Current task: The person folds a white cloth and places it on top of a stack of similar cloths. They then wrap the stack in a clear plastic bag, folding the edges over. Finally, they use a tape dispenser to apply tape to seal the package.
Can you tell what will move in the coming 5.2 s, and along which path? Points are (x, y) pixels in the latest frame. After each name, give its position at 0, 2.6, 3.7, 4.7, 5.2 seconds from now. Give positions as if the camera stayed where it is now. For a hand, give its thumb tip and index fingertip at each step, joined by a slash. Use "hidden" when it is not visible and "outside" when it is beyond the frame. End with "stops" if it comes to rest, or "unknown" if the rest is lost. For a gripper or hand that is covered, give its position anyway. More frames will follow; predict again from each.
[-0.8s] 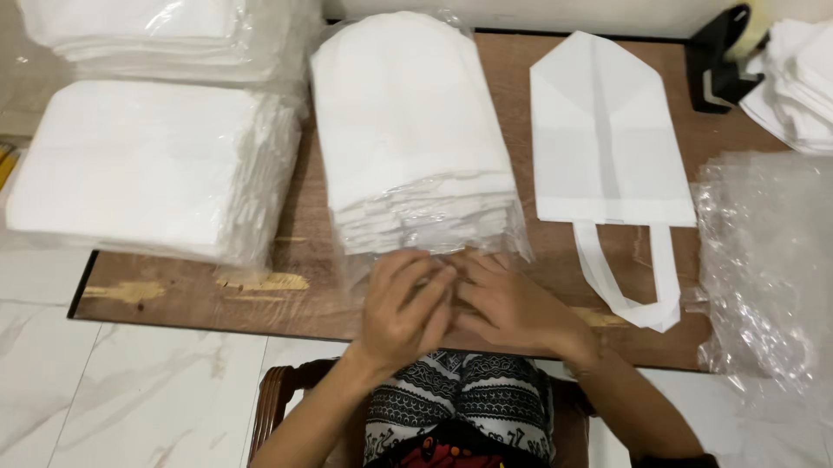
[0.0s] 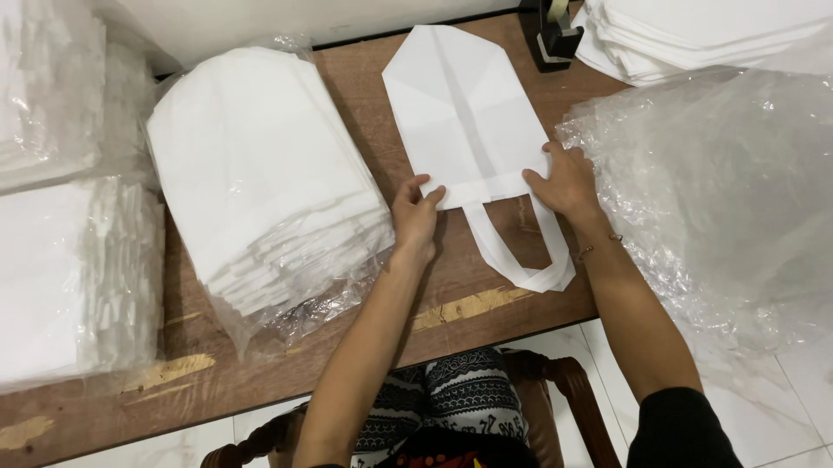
white cloth tote bag: (466, 127) (442, 375) (412, 337) (398, 319) (371, 316)
left hand: (442, 187)/(427, 175) (336, 246)/(282, 202) (341, 244)/(294, 198) (367, 240)/(332, 191) (347, 250)/(300, 208)
right hand: (529, 173)/(546, 151) (529, 431)/(523, 421) (472, 391)/(455, 376) (454, 381)/(433, 369) (424, 381)/(404, 360)

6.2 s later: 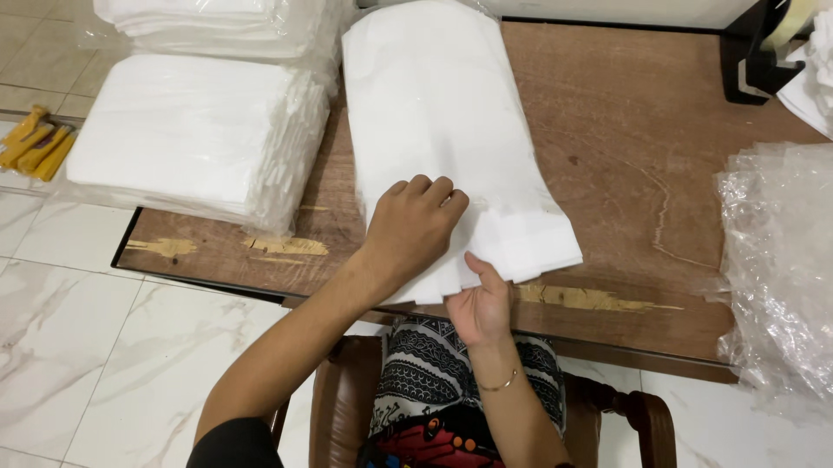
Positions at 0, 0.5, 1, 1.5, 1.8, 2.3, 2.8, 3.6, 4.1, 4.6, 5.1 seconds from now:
white cloth tote bag: (453, 169) (438, 117) (438, 123) (425, 82) (427, 90) (428, 86) (424, 79) stops
clear plastic bag: (442, 117) (434, 118) (436, 122) (429, 124) (433, 130) (433, 129) (429, 129) (428, 129) (423, 122) stops
left hand: (447, 204)/(452, 207) (447, 208)/(450, 207) (459, 203)/(459, 204) (465, 211)/(462, 212) (439, 210)/(444, 205) (437, 237)/(449, 228) (449, 230)/(455, 224) (444, 244)/(448, 237) (437, 225)/(445, 217) (441, 233)/(450, 224) (443, 239)/(453, 229)
right hand: (472, 249)/(465, 225) (445, 183)/(429, 175) (442, 181)/(416, 179) (432, 96)/(402, 108) (446, 124)/(409, 137) (436, 191)/(437, 149) (428, 236)/(442, 216) (426, 221)/(433, 205) (407, 204)/(417, 149) (426, 186)/(427, 161) (420, 179)/(434, 171)

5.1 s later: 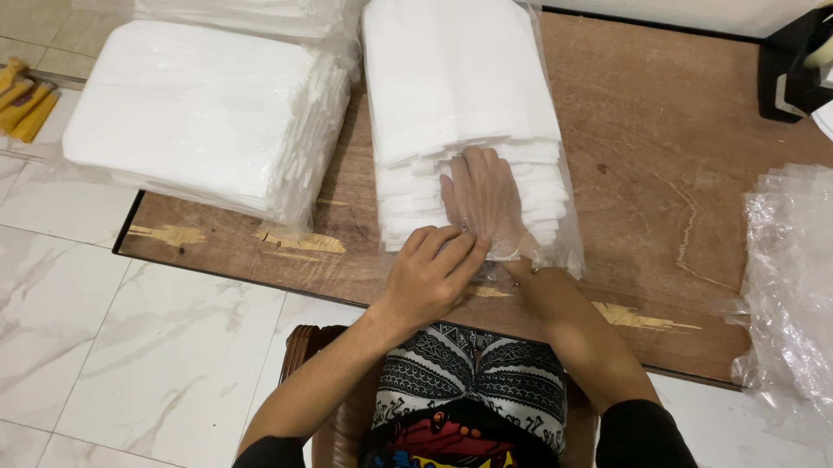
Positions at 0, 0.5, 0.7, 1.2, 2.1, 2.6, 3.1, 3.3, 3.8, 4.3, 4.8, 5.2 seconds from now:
stack of white cloth bags: (463, 114) (466, 118) (463, 112) (466, 108) (464, 114) (466, 114) (462, 103) (460, 102) (458, 122) (461, 123) (526, 127) (578, 133)
clear plastic bag: (467, 130) (470, 137) (468, 136) (470, 131) (467, 137) (469, 142) (467, 134) (463, 131) (462, 143) (464, 150) (526, 157) (572, 163)
left hand: (477, 260)/(485, 247) (479, 264)/(485, 253) (472, 262)/(477, 255) (473, 259)/(476, 251) (460, 253)/(463, 244) (459, 256)/(463, 248) (456, 250)/(465, 239) (451, 246)/(458, 239) (452, 280)/(454, 273) (356, 69)/(362, 68) (456, 51)/(442, 51) (512, 38)/(499, 31)
right hand: (443, 183)/(459, 176) (442, 231)/(459, 221) (436, 219)/(453, 209) (416, 197)/(432, 187) (431, 267)/(446, 258) (449, 279)/(455, 282) (446, 271)/(455, 273) (442, 269)/(453, 271) (501, 306)/(472, 275) (585, 64)/(574, 67) (607, 41)/(590, 25) (690, 78)/(677, 68)

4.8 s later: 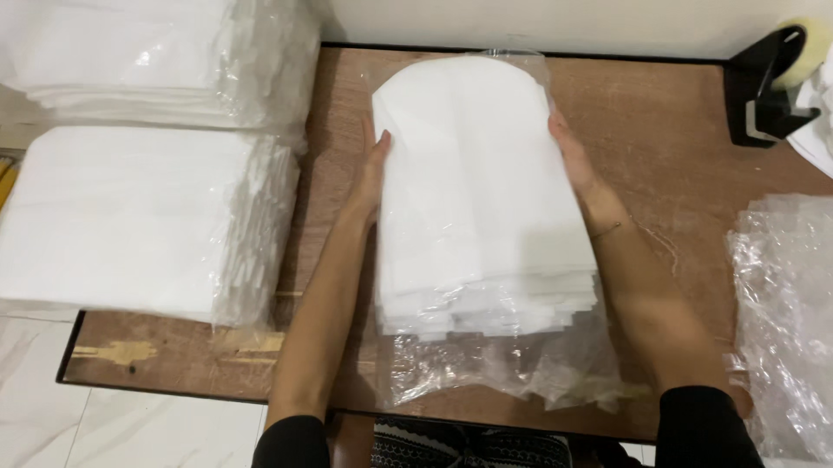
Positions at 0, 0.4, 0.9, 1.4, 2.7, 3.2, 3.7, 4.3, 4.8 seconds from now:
stack of white cloth bags: (476, 195) (533, 191) (535, 203) (527, 212) (527, 212) (527, 212) (527, 212) (520, 223) (522, 225)
clear plastic bag: (482, 224) (532, 220) (533, 228) (543, 264) (532, 251) (530, 255) stops
left hand: (389, 127)/(379, 118) (448, 103)/(438, 89) (418, 183)/(427, 168) (523, 368)/(538, 359) (518, 384)/(518, 373) (518, 387)/(523, 370) (515, 392)/(520, 375) (511, 386)/(517, 374) (511, 380)/(514, 369)
right hand: (547, 103)/(528, 80) (640, 130)/(628, 111) (664, 217)/(637, 189) (533, 457)/(521, 435) (483, 302)/(492, 301) (503, 280)/(502, 244) (497, 291)/(498, 261) (489, 325)/(495, 302) (494, 344)/(504, 326)

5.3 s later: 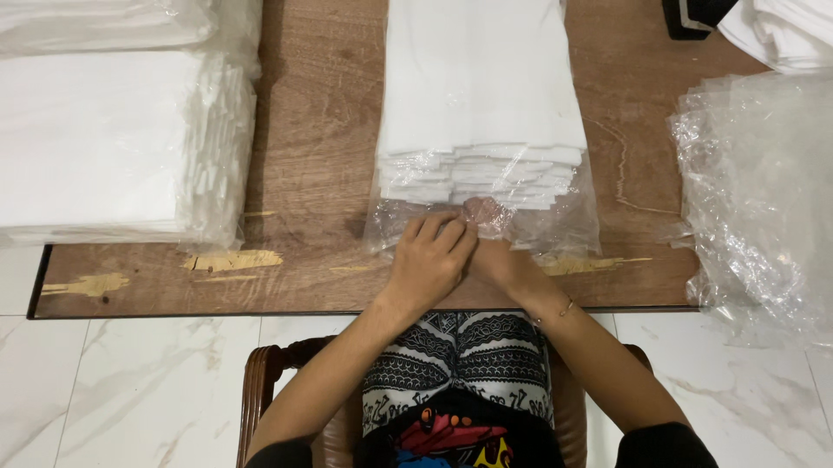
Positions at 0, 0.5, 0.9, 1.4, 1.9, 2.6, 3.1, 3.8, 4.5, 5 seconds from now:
stack of white cloth bags: (478, 91) (474, 84) (472, 81) (472, 77) (470, 87) (470, 87) (467, 83) (465, 88) (462, 85) (460, 82)
left hand: (470, 236)/(473, 232) (465, 232)/(471, 224) (466, 232)/(469, 229) (478, 236)/(477, 231) (461, 236)/(466, 227) (454, 222)/(465, 214) (464, 228)/(472, 224) (461, 225)/(466, 223) (466, 229)/(472, 223) (460, 228)/(468, 213)
right hand: (437, 192)/(447, 170) (427, 182)/(441, 163) (434, 179)/(451, 162) (461, 175)/(482, 162) (494, 248)/(486, 226) (464, 274)/(467, 263) (450, 239)/(462, 236) (479, 235)/(487, 225) (451, 248)/(464, 225) (440, 260)/(454, 231)

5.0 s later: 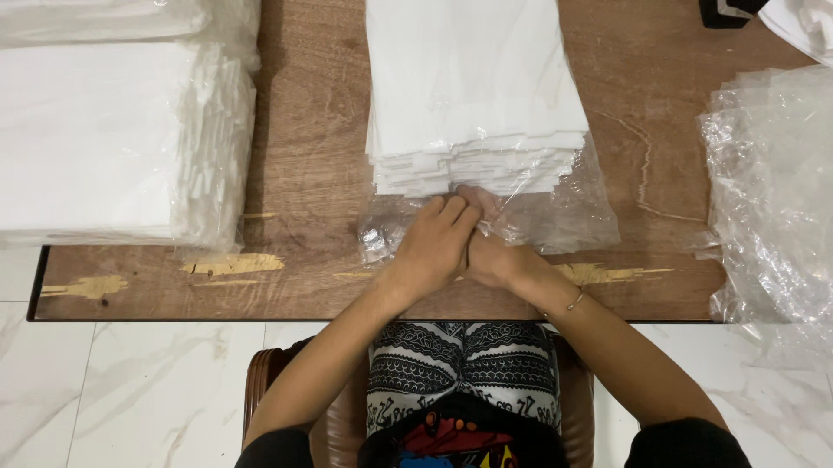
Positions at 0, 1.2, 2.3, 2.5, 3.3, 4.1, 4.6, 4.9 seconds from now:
left hand: (468, 236)/(478, 220) (463, 226)/(470, 213) (454, 231)/(462, 209) (454, 233)/(464, 210) (459, 247)/(462, 223) (359, 81)/(373, 97) (372, 83)/(374, 110) (358, 41)/(363, 68)
right hand: (447, 272)/(462, 238) (495, 219)/(487, 212) (512, 151)/(533, 98) (515, 154)/(543, 103) (502, 243)/(501, 200) (490, 266)/(490, 217) stops

